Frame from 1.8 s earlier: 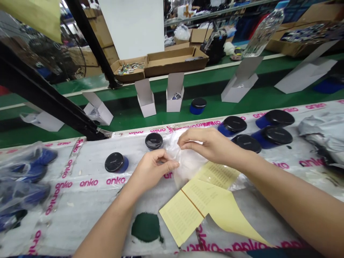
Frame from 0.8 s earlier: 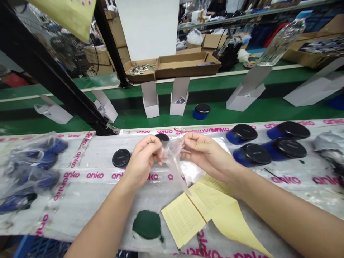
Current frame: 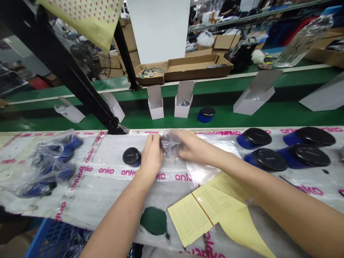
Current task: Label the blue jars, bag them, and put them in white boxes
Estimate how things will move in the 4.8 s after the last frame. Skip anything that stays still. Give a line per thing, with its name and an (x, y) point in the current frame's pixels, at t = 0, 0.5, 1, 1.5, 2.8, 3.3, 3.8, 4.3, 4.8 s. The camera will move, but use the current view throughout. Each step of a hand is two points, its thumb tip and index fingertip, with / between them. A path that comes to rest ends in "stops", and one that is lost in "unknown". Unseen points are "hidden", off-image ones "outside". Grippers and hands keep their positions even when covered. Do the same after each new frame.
blue jar with black lid: (168, 145) (168, 145) (164, 142) (161, 143) hidden (129, 103) stops
blue jar in plastic wrap: hidden hidden hidden hidden hidden (48, 165) (94, 119) (158, 95) (155, 99)
clear plastic bag: (171, 146) (169, 141) (166, 141) (163, 141) hidden (126, 102) stops
left hand: (158, 146)/(163, 143) (167, 139)/(164, 139) (157, 136)/(159, 138) (153, 136)/(156, 135) (187, 175)/(184, 183) unknown
right hand: (178, 151)/(170, 140) (168, 129)/(172, 136) (164, 145)/(164, 128) (158, 149)/(156, 131) (114, 114)/(117, 111) (48, 181)/(45, 174) (99, 132)/(91, 123) (156, 101)/(157, 93) (151, 112)/(151, 105)

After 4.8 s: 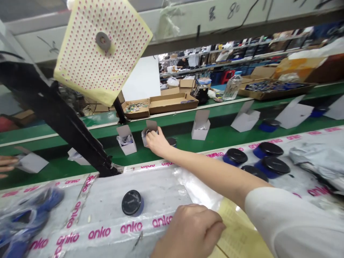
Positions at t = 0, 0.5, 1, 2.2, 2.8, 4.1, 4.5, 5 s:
blue jar with black lid: (171, 143) (171, 143) (184, 163) (198, 182) (198, 182) (198, 182) (198, 192) (198, 191)
blue jar in plastic wrap: (149, 134) (149, 142) stops
yellow label sheet: (236, 233) (236, 233) (236, 233) (243, 241) (247, 248) (238, 255) stops
left hand: (219, 225)/(222, 228) (208, 209)/(213, 214) (176, 180)/(175, 180) (229, 221)/(228, 209) (232, 234)/(237, 230) (200, 196)/(191, 205) (200, 198)/(195, 180) (202, 198)/(198, 179)
right hand: (146, 146)/(145, 139) (152, 134)/(154, 126) (181, 175)/(170, 154) (258, 239)/(243, 237) (253, 240)/(240, 228) (208, 191)/(196, 160) (209, 203)/(202, 175) (214, 198)/(205, 200)

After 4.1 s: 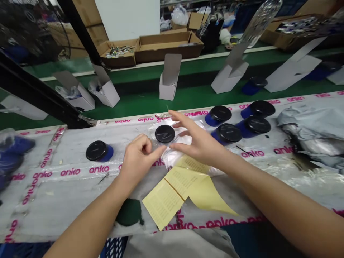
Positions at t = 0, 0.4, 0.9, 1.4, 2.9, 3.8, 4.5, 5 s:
blue jar with black lid: (164, 135) (162, 144) (162, 143) (163, 144) (163, 144) (166, 141) (148, 137) (148, 137)
clear plastic bag: hidden hidden hidden hidden hidden hidden (175, 137) (173, 144)
left hand: (163, 147)/(151, 154) (165, 150)/(163, 134) (167, 150)/(165, 132) (166, 149)/(167, 132) (166, 149)/(167, 133) (164, 143)/(167, 130) (186, 174)/(194, 165) (181, 162)/(169, 131)
right hand: (172, 143)/(167, 112) (168, 153)/(166, 128) (171, 148)/(165, 151) (172, 148)/(162, 146) (171, 148)/(164, 146) (167, 143)/(170, 136) (178, 141)/(178, 147) (189, 144)/(187, 151)

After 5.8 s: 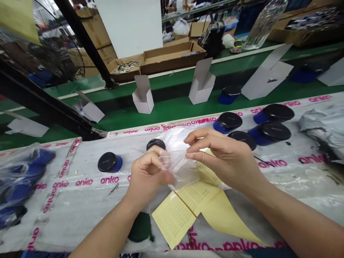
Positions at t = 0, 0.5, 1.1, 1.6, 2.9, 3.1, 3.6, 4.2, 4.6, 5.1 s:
blue jar with black lid: (155, 145) (155, 145) (155, 145) (156, 150) (113, 85) (121, 96) (122, 104) (112, 104) stops
blue jar with black lid: (110, 163) (110, 163) (110, 163) (110, 163) (110, 163) (110, 163) (115, 161) (146, 144) (145, 139) (145, 139)
clear plastic bag: (178, 163) (177, 190) (161, 165) (157, 154) (107, 84) (114, 95) (116, 102) (107, 103) stops
clear plastic bag: hidden hidden hidden hidden hidden hidden hidden (178, 147) (182, 143) (191, 142)
left hand: (176, 172)/(165, 175) (178, 193)/(174, 178) (149, 148)/(145, 154) (144, 153)/(151, 148) (139, 147)/(142, 141) (149, 148)/(154, 144) (122, 163)/(120, 145) (153, 144)/(155, 134) (172, 149)/(172, 138) (179, 154)/(183, 145)
right hand: (187, 151)/(190, 155) (181, 166)/(190, 164) (165, 150)/(166, 153) (166, 156)/(153, 145) (115, 96)/(114, 88) (117, 99)/(116, 89) (124, 117)/(117, 106) (186, 144)/(182, 141) (189, 141)/(186, 145) (207, 124)/(204, 128)

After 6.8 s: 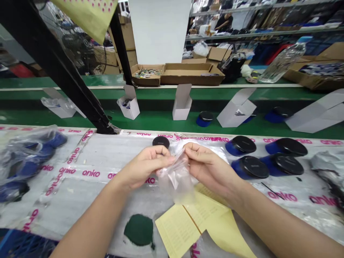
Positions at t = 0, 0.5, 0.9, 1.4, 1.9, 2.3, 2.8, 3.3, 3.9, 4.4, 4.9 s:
blue jar with black lid: (161, 143) (161, 143) (161, 147) (161, 141) (157, 141) (169, 96) (165, 101) (149, 101) stops
clear plastic bag: (177, 176) (165, 161) (162, 149) (163, 141) (155, 139) (166, 95) (163, 99) (150, 100) stops
yellow label sheet: (203, 213) (203, 213) (203, 213) (203, 213) (203, 213) (203, 213) (204, 206) (206, 202) (206, 201) (205, 201) (208, 204)
left hand: (178, 156)/(167, 162) (153, 141)/(153, 144) (148, 150)/(157, 143) (157, 140)/(154, 140) (150, 131)/(149, 130) (165, 148)/(167, 149) (202, 198)/(205, 186) (200, 191)/(201, 194) (207, 197)/(207, 199) (209, 199)/(211, 200) (212, 206)/(209, 202)
right hand: (183, 150)/(187, 157) (170, 142)/(170, 145) (170, 150)/(161, 139) (162, 128)/(163, 138) (156, 149)/(153, 134) (168, 102)/(170, 86) (169, 119)/(167, 99) (210, 202)/(206, 193) (217, 200)/(208, 194) (221, 202)/(213, 203) (219, 198)/(218, 206)

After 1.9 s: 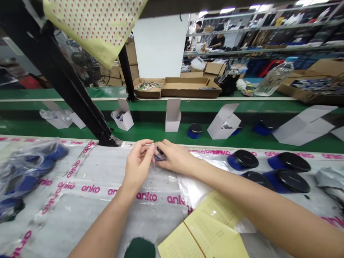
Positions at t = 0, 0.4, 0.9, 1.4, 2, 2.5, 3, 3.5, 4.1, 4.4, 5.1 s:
blue jar with black lid: (160, 154) (171, 109) (167, 114) (152, 114) stops
blue jar with black lid: (195, 131) (195, 131) (195, 131) (195, 131) (195, 131) (195, 131) (195, 131) (195, 131) (177, 128) (182, 147) (175, 176)
clear plastic bag: (158, 153) (168, 108) (165, 112) (153, 113) stops
yellow label sheet: (207, 231) (207, 231) (207, 230) (210, 224) (210, 223) (211, 222) (214, 226) (213, 226) (202, 229) stops
left hand: (153, 145)/(152, 143) (168, 162)/(170, 163) (208, 219)/(211, 205) (205, 210)/(207, 214) (213, 218)/(214, 220) (216, 220)/(218, 222) (219, 228)/(216, 224) (219, 230)/(218, 223) (184, 134)/(173, 118) (188, 157)/(179, 138) (178, 188)/(176, 165)
right hand: (159, 162)/(156, 147) (170, 115)/(171, 100) (171, 131)/(169, 112) (217, 224)/(212, 213) (225, 222)/(214, 215) (229, 225)/(220, 226) (226, 220)/(226, 229) (232, 213)/(235, 217) (232, 191)/(225, 182) (232, 192)/(222, 183) (197, 181)/(183, 180)

